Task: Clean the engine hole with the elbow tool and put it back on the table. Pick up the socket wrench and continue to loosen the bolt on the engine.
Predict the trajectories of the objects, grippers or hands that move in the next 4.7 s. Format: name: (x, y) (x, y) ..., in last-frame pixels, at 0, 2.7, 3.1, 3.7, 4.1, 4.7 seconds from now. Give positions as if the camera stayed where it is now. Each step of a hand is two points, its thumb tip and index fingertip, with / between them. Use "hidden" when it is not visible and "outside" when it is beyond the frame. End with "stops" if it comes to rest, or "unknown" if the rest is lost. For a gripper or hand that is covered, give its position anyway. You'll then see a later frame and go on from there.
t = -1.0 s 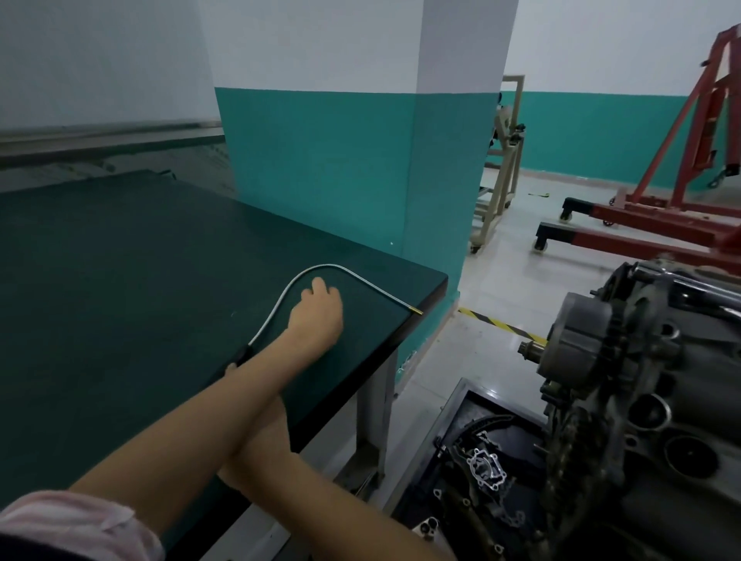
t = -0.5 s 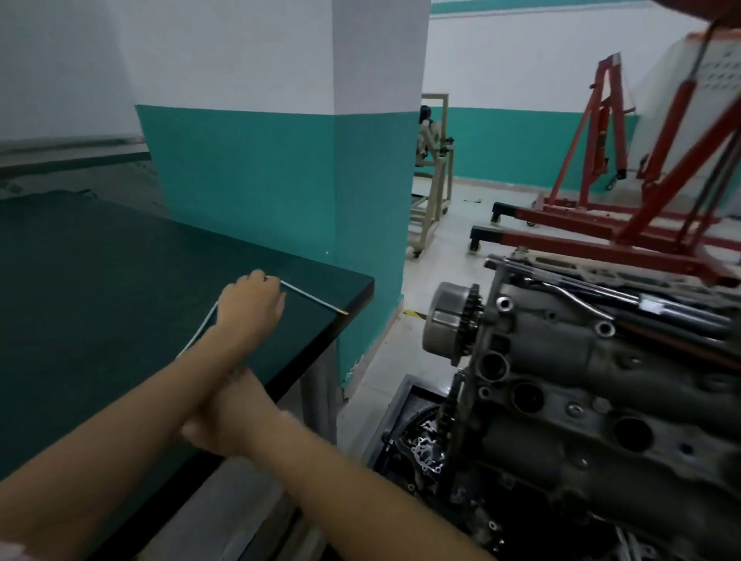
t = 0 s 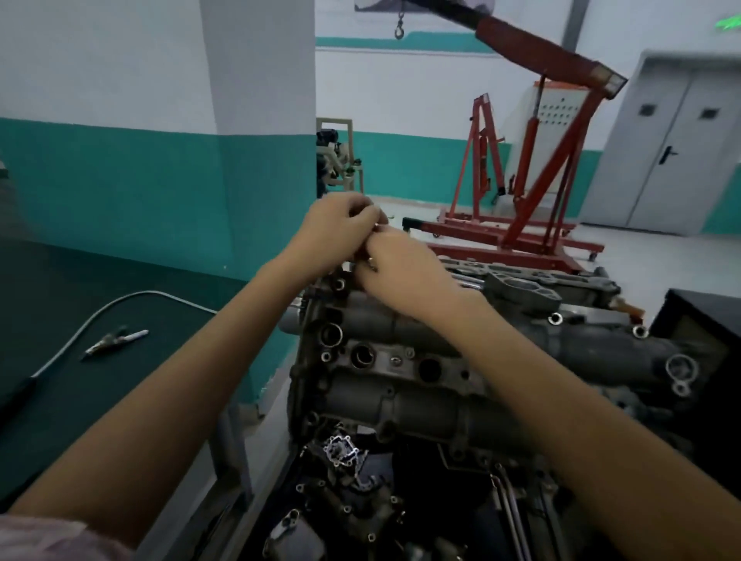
chrome socket wrench extension: (376, 227) hidden (525, 400) stops
left hand: (366, 206)/(379, 222) (583, 344)/(600, 385) (535, 412)/(554, 369) (540, 399)/(535, 377) (560, 398)/(508, 398) (548, 403)/(512, 397)

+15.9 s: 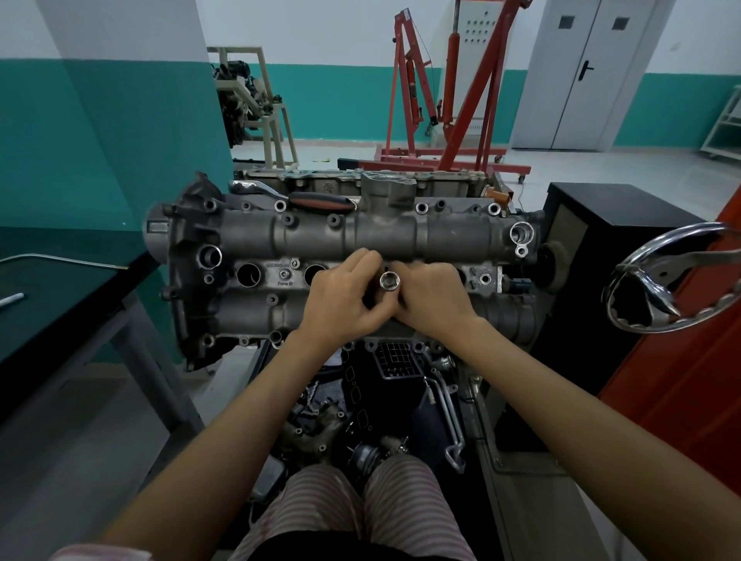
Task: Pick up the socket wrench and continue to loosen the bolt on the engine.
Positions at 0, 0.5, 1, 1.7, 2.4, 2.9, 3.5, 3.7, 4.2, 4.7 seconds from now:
left hand: (393, 276)/(368, 285) (393, 272)/(370, 280) (393, 271)/(367, 288) (393, 274)/(371, 281) (396, 272)/(369, 290) (397, 274)/(368, 288) (400, 269)/(375, 279) (408, 259)/(368, 283) (412, 274)/(369, 285) (407, 275)/(373, 281)
right hand: (384, 284)/(402, 287) (379, 281)/(398, 281) (379, 282)/(398, 280) (380, 281)/(398, 279) (379, 281)/(399, 288) (382, 281)/(401, 289) (378, 282)/(396, 278) (369, 284)/(395, 282) (377, 284)/(395, 283) (377, 288)/(399, 284)

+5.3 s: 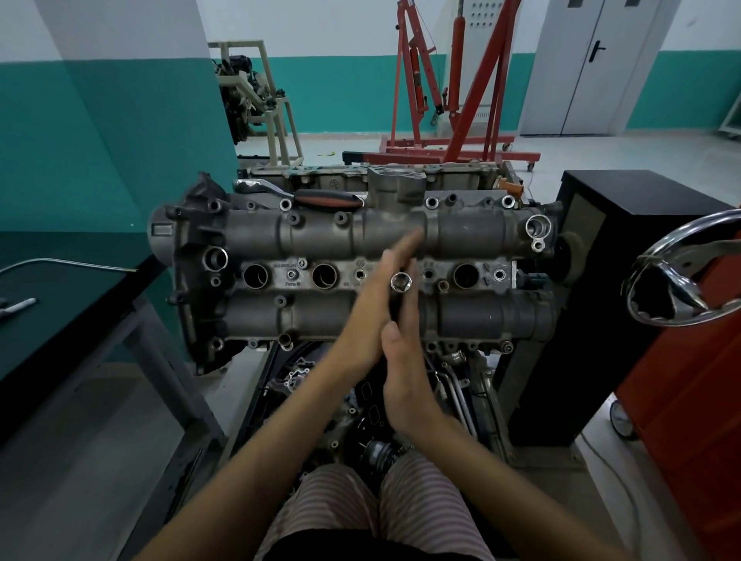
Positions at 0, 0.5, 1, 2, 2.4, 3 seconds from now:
left hand: (385, 255)/(409, 232) (402, 272)/(421, 256) (390, 259)/(412, 232) unknown
right hand: (379, 313)/(376, 271) (385, 314)/(393, 276) (393, 309)/(412, 264) unknown

